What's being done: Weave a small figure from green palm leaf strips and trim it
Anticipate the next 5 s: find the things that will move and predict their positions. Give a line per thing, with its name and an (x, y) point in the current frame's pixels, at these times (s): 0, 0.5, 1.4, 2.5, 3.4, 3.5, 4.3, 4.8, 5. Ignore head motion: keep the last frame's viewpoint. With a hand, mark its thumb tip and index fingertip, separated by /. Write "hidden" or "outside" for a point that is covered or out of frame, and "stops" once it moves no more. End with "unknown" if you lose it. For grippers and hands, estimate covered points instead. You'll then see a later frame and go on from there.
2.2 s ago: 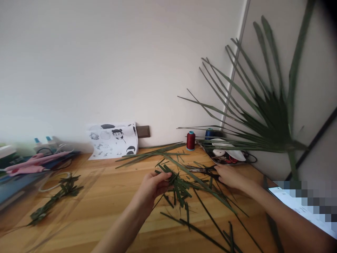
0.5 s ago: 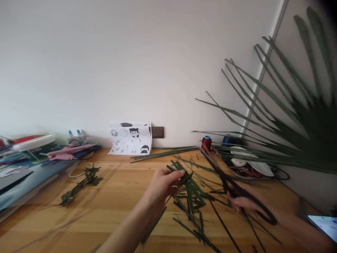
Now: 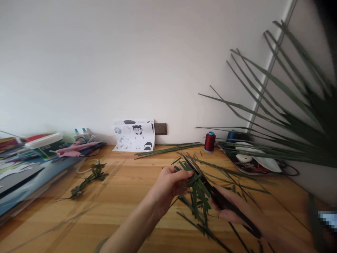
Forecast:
woven palm leaf figure: (195, 181) (197, 186) (201, 196) (198, 184) (192, 176) (192, 176) (193, 181) (192, 178) (187, 171)
black-handled scissors: hidden (217, 195) (218, 190) (238, 172) (220, 187) (221, 187) (222, 193) (237, 184) (236, 163)
left hand: (194, 173)/(194, 176) (197, 177)/(196, 179) (204, 191)/(209, 187) (196, 176)/(195, 182) (192, 171)/(191, 167) (194, 172)/(193, 168) (198, 179)/(198, 173) (194, 176)/(193, 170) (187, 170)/(187, 169)

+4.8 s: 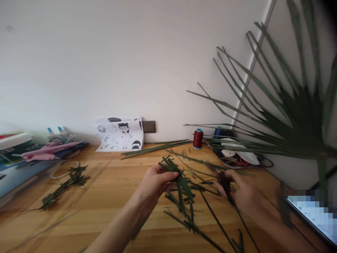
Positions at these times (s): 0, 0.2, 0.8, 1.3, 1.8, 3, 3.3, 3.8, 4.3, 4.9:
woven palm leaf figure: (178, 176) (173, 169) (182, 175) (184, 192) (179, 180) (185, 188) (186, 189) (185, 191) (184, 188) (179, 181)
black-handled scissors: (221, 179) (220, 158) (202, 155) (195, 162) (205, 151) (195, 161) (196, 161) (191, 164) (196, 160) (209, 148)
left hand: (180, 173)/(179, 168) (173, 168)/(172, 167) (163, 158)/(172, 155) (187, 191)/(186, 184) (181, 174)/(178, 170) (186, 181)/(185, 178) (187, 180)/(185, 179) (188, 181)/(186, 183) (188, 183)/(186, 186) (180, 175)/(182, 173)
right hand: (218, 181)/(221, 183) (206, 176)/(207, 180) (194, 174)/(197, 172) (192, 183)/(192, 178) (195, 170)/(199, 168) (191, 185)/(192, 178) (192, 187)/(192, 178) (190, 188)/(191, 178) (192, 182)/(194, 176) (199, 161)/(202, 163)

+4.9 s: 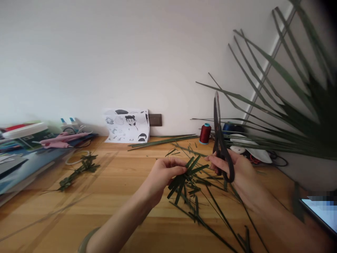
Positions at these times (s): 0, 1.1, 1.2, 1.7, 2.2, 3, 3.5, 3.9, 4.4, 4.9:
woven palm leaf figure: (186, 174) (173, 151) (173, 151) (185, 160) (191, 169) (188, 170) (189, 168) (180, 161) (194, 181) (194, 182)
black-handled scissors: (220, 142) (222, 142) (216, 144) (210, 153) (212, 152) (205, 156) (207, 154) (252, 132) (214, 148) (209, 151)
left hand: (187, 169)/(189, 167) (164, 147)/(169, 144) (165, 151)/(170, 144) (187, 171)/(185, 150) (195, 173)/(190, 162) (194, 172)/(189, 166) (194, 171)/(187, 165) (185, 167)/(182, 155) (197, 190)/(199, 181) (202, 180)/(199, 180)
right hand: (208, 156)/(211, 158) (213, 152)/(216, 151) (213, 157)/(218, 154) (199, 168)/(199, 169) (198, 172)/(203, 171) (194, 179)/(197, 172) (196, 177)/(202, 175) (229, 142)/(230, 143) (202, 178)/(207, 171) (200, 183)/(202, 175)

